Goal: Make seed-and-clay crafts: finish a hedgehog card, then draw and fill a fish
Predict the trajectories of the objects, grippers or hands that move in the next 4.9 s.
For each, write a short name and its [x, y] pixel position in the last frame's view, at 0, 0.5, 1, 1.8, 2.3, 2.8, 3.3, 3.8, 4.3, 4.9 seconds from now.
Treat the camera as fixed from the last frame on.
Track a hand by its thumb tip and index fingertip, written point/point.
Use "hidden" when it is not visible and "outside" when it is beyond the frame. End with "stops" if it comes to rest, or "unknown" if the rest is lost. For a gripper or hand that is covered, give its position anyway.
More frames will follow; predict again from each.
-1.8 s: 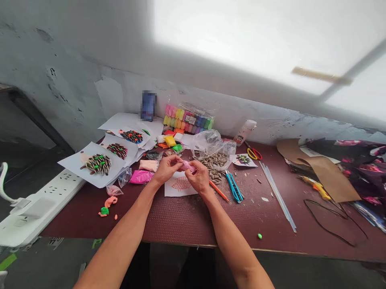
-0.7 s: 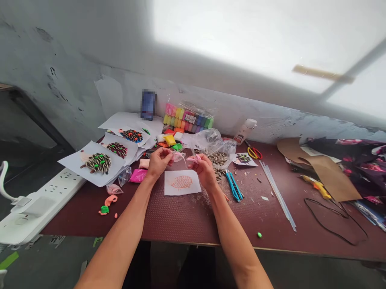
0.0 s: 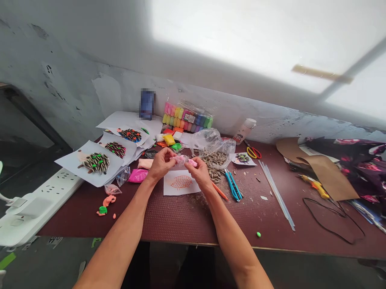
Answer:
light pink clay lump: [192, 163] [186, 171] [181, 166] [183, 171] [183, 166] [182, 168] [184, 170] [186, 169] [184, 169] [181, 179]
small clear plastic clay wrapper: [181, 160] [172, 153] [164, 148] stops
left hand: [176, 160]/[171, 157] [170, 152]/[165, 150] [161, 153]/[164, 147] [178, 162]/[179, 165] [186, 163]/[180, 163] [186, 167]/[182, 166] [172, 159]/[176, 156] [179, 172]/[180, 171] [182, 170]/[181, 171] [174, 169]/[176, 170]
right hand: [184, 163]/[190, 165] [177, 175]/[182, 177] [182, 165]/[179, 168] [183, 172]/[184, 173] [179, 168]/[181, 164] [181, 168]/[184, 168] [187, 170]/[187, 168] [186, 168]/[188, 168] [183, 170]/[184, 167] [180, 179]/[182, 179]

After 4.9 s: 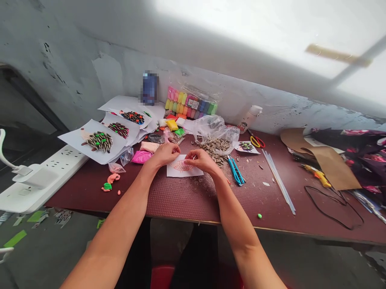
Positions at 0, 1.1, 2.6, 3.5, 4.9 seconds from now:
right hand: [184, 162]/[186, 162] [188, 161]/[187, 162] [189, 161]/[185, 162] [192, 168]/[183, 164] [200, 164]/[189, 162]

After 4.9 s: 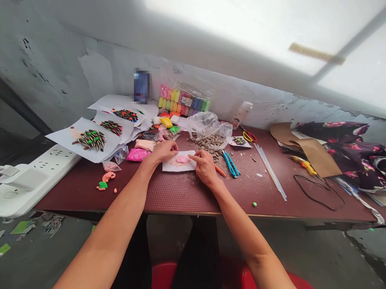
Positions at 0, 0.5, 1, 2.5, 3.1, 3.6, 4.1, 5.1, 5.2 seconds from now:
right hand: [196, 159]/[185, 158] [191, 163]/[185, 163] [192, 162]/[183, 163] [185, 167]/[176, 166] [180, 168]/[175, 166] [179, 169]/[173, 165] [179, 167]/[176, 164] [176, 169]/[170, 165] [176, 169]/[171, 165]

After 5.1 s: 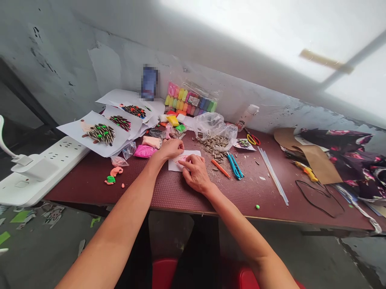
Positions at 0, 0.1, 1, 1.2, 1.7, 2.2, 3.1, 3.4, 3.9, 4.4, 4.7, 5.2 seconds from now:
right hand: [182, 168]/[176, 164] [182, 168]/[176, 164] [179, 169]/[175, 166] [180, 167]/[176, 162] [179, 168]/[176, 165] [183, 165]/[180, 164] [185, 164]/[183, 164] [183, 166]/[182, 169] [183, 167]/[182, 164] [179, 168]/[176, 166] [178, 169]/[174, 168] [179, 167]/[175, 164]

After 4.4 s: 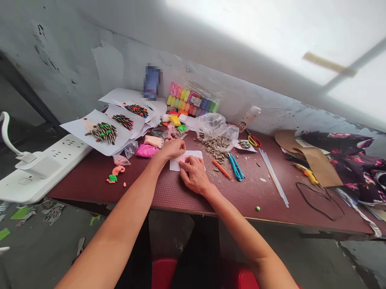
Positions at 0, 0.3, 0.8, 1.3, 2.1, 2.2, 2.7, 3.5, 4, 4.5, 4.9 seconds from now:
right hand: [181, 168]/[177, 166] [179, 169]/[176, 168] [181, 167]/[177, 164] [186, 164]/[183, 162] [185, 168]/[181, 167] [185, 168]/[181, 168] [184, 169]/[181, 168] [187, 168]/[183, 166] [188, 166]/[186, 164] [187, 165]/[185, 159] [182, 161]/[183, 163]

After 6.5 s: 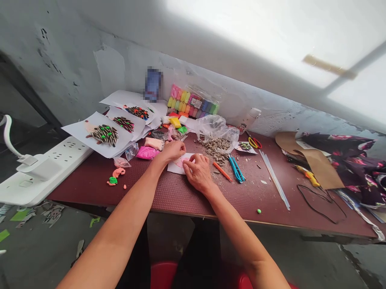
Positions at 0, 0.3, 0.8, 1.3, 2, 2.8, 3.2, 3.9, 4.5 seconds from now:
right hand: [183, 164]/[182, 164] [180, 166]/[180, 165] [183, 163]/[182, 161] [181, 162]/[180, 161] [183, 163]/[181, 161] [187, 163]/[186, 161] [185, 163]/[185, 161] [197, 165]/[188, 159] [202, 164]/[193, 161]

